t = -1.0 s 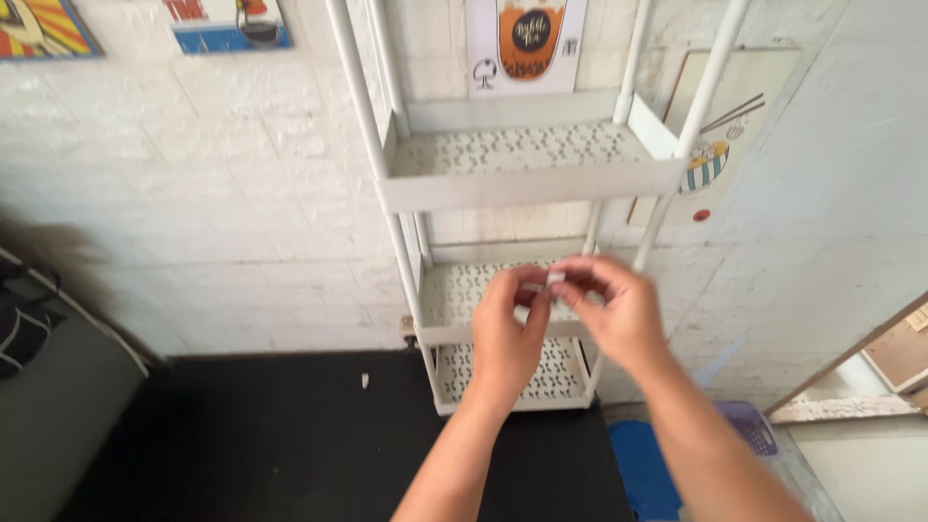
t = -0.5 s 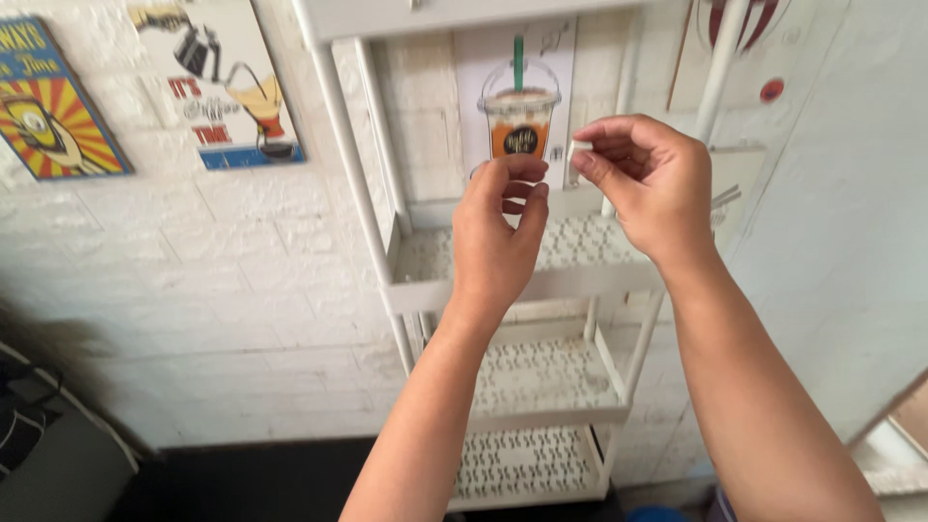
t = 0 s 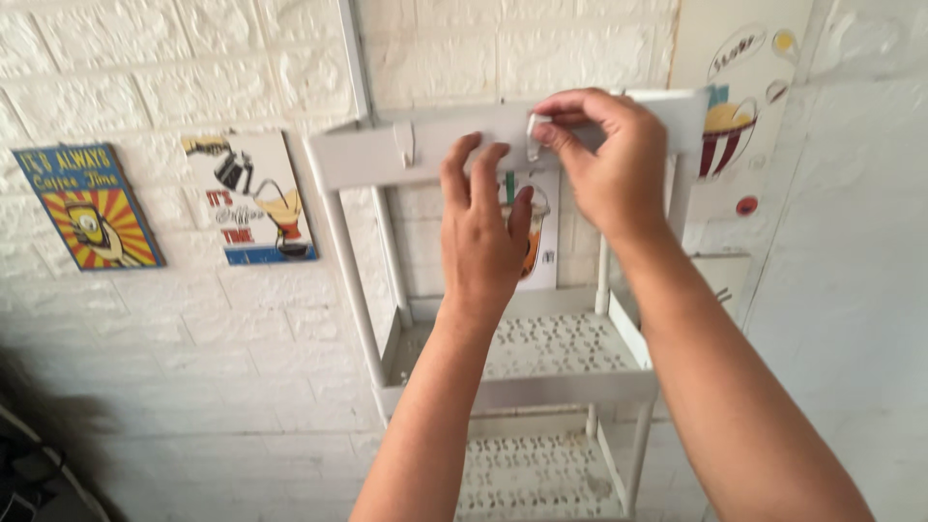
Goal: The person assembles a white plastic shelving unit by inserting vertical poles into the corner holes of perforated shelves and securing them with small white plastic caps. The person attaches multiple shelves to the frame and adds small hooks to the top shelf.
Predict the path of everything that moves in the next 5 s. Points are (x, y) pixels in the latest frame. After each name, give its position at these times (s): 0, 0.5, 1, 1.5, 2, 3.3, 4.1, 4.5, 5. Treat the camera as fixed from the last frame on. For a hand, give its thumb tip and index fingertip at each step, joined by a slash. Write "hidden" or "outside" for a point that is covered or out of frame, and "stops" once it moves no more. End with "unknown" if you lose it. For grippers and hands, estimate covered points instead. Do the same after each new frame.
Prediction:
small white plastic hook: (535, 135) (529, 131) (521, 156) (531, 150) stops
left hand: (524, 187)/(500, 143) (526, 180)/(489, 130) (530, 184)/(492, 134) (484, 308)/(483, 278) outside outside outside outside outside
right hand: (536, 129)/(543, 110) (528, 118)/(530, 107) (518, 138)/(523, 130) (519, 294)/(518, 283) outside outside outside outside outside

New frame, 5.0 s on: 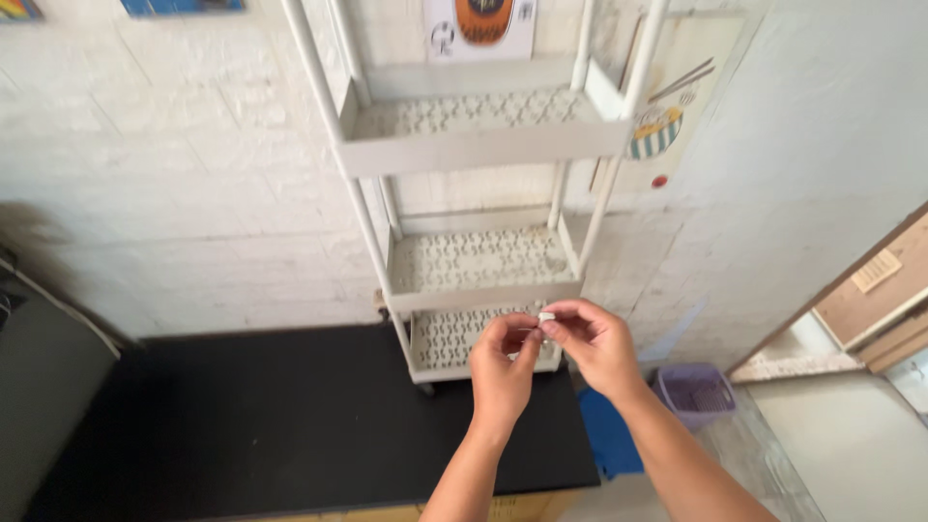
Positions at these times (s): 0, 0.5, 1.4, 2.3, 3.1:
small white plastic hook: (547, 319) (608, 136) outside outside outside
left hand: (537, 328)/(533, 320) (587, 155)/(594, 130) outside outside (505, 304)/(504, 276)
right hand: (549, 325)/(547, 312) (620, 132)/(624, 109) outside outside (563, 304)/(561, 290)

